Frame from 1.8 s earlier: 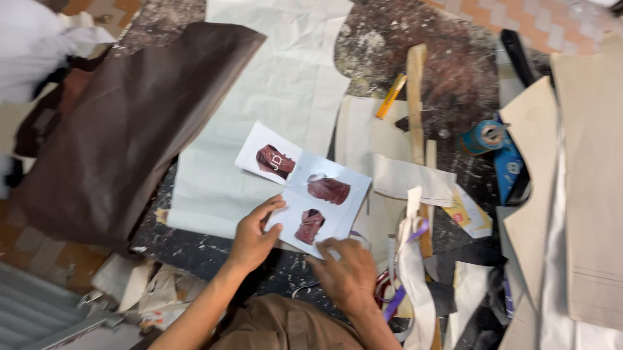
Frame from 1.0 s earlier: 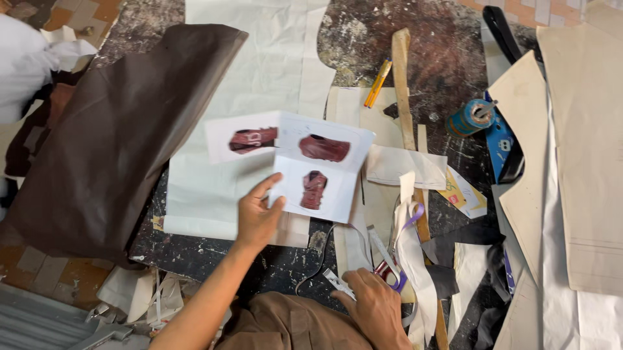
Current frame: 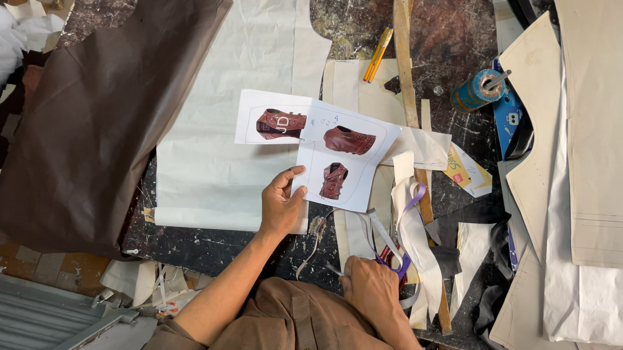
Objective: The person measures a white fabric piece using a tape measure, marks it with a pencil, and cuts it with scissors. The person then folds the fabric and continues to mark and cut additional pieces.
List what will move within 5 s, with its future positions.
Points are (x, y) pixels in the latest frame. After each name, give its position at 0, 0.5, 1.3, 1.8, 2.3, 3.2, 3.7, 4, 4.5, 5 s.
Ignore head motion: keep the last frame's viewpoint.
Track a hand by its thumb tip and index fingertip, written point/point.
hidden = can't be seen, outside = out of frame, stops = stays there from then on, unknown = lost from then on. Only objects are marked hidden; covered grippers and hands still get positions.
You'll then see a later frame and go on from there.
printed sheet with vest pictures: (326, 146) (308, 114) stops
purple and white tape measure: (391, 251) (363, 235) (339, 221) (306, 222) (308, 327) (266, 286) (265, 272) (254, 264) (262, 245) (266, 239)
long white scrap strip: (416, 236) (416, 236) (399, 188) (501, 186) (484, 204) stops
left hand: (305, 190)/(304, 170) (332, 211)/(328, 191) (211, 180)/(215, 177) (49, 228)/(49, 230) (36, 333)/(4, 345) (225, 241)/(233, 254) (239, 230)/(251, 230) (259, 254)/(270, 252) (254, 200)/(256, 180) (253, 230)/(267, 222)
right hand: (344, 280)/(351, 274) (357, 247)/(361, 243) (425, 231)/(417, 230) (576, 205)/(573, 202) (595, 233)/(589, 228) outside outside (250, 284)/(265, 263) (277, 255)/(271, 260) (274, 256)/(265, 267)

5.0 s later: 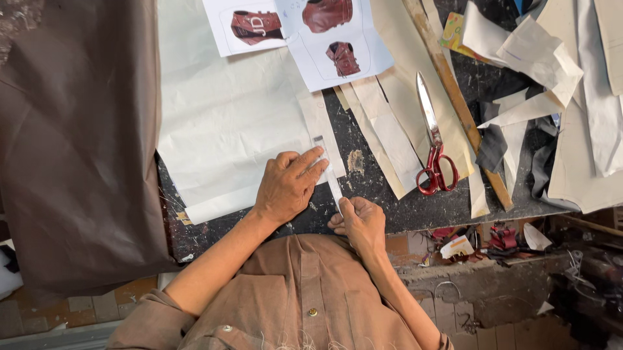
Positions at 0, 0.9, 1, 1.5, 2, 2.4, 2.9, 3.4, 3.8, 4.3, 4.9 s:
purple and white tape measure: (333, 183) (333, 191) (333, 191) (334, 191) (331, 183) (330, 182) (330, 181) (330, 181) (330, 181) (332, 182) (345, 205)
left hand: (315, 180)/(326, 166) (315, 183)/(325, 167) (315, 184)/(325, 168) (316, 183)/(325, 168) (320, 178)/(324, 166) (318, 179)/(324, 164) (317, 179)/(323, 161) (317, 181)/(324, 162) (316, 180)/(323, 162) (315, 181)/(323, 162) (336, 184)/(332, 164)
right hand: (343, 197)/(338, 211) (345, 206)/(341, 222) (344, 207)/(341, 222) (343, 208)/(343, 211) (344, 214)/(334, 186) (344, 214)/(334, 185) (344, 212)/(334, 185) (345, 213)/(335, 184) (344, 212)/(335, 185) (342, 213)/(334, 184) (341, 222)/(343, 185)

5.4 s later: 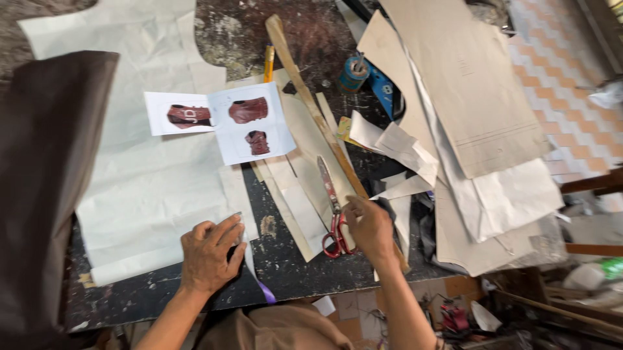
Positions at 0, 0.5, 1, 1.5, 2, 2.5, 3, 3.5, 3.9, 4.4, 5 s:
printed sheet with vest pictures: (232, 120) (232, 114) (268, 55) (253, 45) (253, 45) (253, 45) (253, 45) (253, 45) (295, 71) (265, 132) (266, 149)
purple and white tape measure: (251, 264) (253, 262) (246, 241) (244, 238) (245, 239) (243, 240) (244, 245) (245, 242) (245, 239) (245, 241) (247, 248)
bunch of yellow pencils: (269, 63) (269, 63) (269, 63) (269, 63) (257, 67) (242, 86) (260, 138) (278, 141) (327, 114) (333, 170) (336, 183)
left hand: (244, 247)/(242, 228) (244, 247)/(240, 226) (246, 244)/(237, 216) (244, 242)/(235, 214) (246, 243)/(236, 215) (245, 242)/(234, 214) (244, 243)/(235, 217) (246, 245)/(236, 218) stops
right hand: (342, 208)/(345, 194) (289, 134)/(293, 124) (315, 88)/(311, 77) (259, 73)/(266, 63) (274, 89)/(259, 76) (260, 84)/(267, 80) (264, 143)/(265, 139) (281, 144)/(275, 148) (315, 123)/(320, 125) (317, 184)/(316, 178) (319, 196)/(319, 188)

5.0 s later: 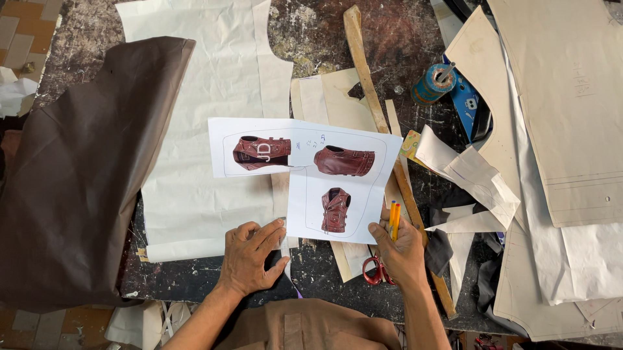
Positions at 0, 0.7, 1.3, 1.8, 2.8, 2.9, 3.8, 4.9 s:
printed sheet with vest pictures: (323, 170) (323, 171) (370, 154) stops
bunch of yellow pencils: (394, 221) (392, 217) (425, 219) (316, 206) (314, 209) (313, 210) (312, 209) (297, 271)
right hand: (371, 226)/(372, 214) (370, 222)/(370, 212) (427, 202)/(398, 208) (306, 203)/(305, 203) (303, 207)/(303, 207) (302, 207)/(303, 208) (300, 209)/(301, 209) (276, 278)/(285, 272)

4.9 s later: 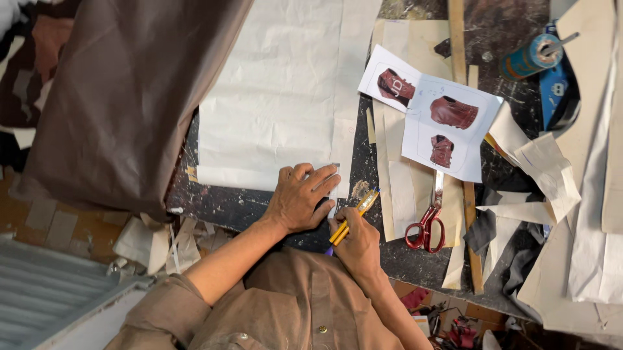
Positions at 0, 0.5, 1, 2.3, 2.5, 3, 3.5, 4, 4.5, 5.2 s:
purple and white tape measure: (332, 209) (260, 207) (247, 199) (244, 204) (245, 202) (245, 200) (245, 197) (193, 191) (192, 186) (190, 184)
bunch of yellow pencils: (353, 217) (287, 217) (271, 221) (288, 189) (280, 165) (278, 157) (253, 211) (207, 210) stops
left hand: (331, 205)/(336, 178) (260, 204)/(264, 173) (237, 206)/(251, 172) (234, 209)/(244, 183) (235, 210)/(244, 182) (236, 211)/(246, 182) (237, 210)/(243, 183) (183, 199)/(194, 176) (178, 200)/(188, 175) (179, 202)/(188, 172)
right hand: (329, 220)/(340, 216) (263, 215)/(272, 215) (246, 212)/(261, 217) (288, 180)/(284, 171) (276, 158)/(277, 159) (269, 151)/(272, 153) (247, 205)/(257, 199) (188, 208)/(200, 198) (187, 208)/(197, 195) (184, 205)/(195, 193)

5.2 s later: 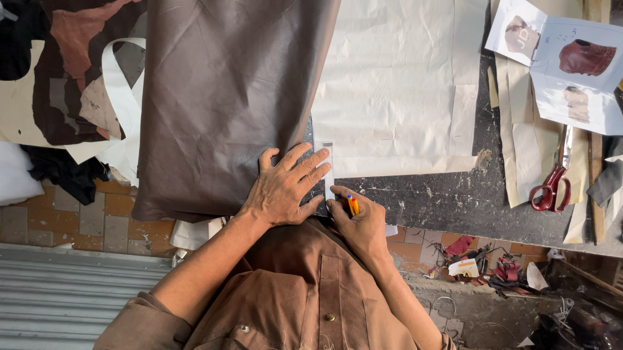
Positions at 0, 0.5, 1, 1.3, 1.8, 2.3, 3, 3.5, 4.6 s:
purple and white tape measure: (329, 180) (330, 188) (328, 186) (330, 186) (338, 192) (377, 218) hidden hidden (504, 194)
bunch of yellow pencils: (353, 205) (388, 148) (360, 133) (354, 137) (470, 153) (461, 176) (419, 197) (449, 193) outside
large white pattern piece: (401, 80) (401, 80) (401, 80) (401, 80) (401, 80) (439, 42) (414, 49) (407, 44) (453, 34)
left hand: (320, 200)/(327, 167) (322, 199)/(327, 165) (321, 199)/(326, 165) (321, 199)/(324, 164) (326, 195)/(342, 171) (355, 207)/(354, 203) (353, 216)/(352, 186) (348, 214)/(351, 186) (351, 109)/(347, 114)
right hand: (332, 203)/(334, 188) (397, 132)/(370, 140) (352, 126)/(350, 132) (345, 127)/(343, 132) (452, 149)/(456, 138) (456, 188)/(453, 164) (413, 200)/(404, 185) (443, 191)/(437, 181) outside

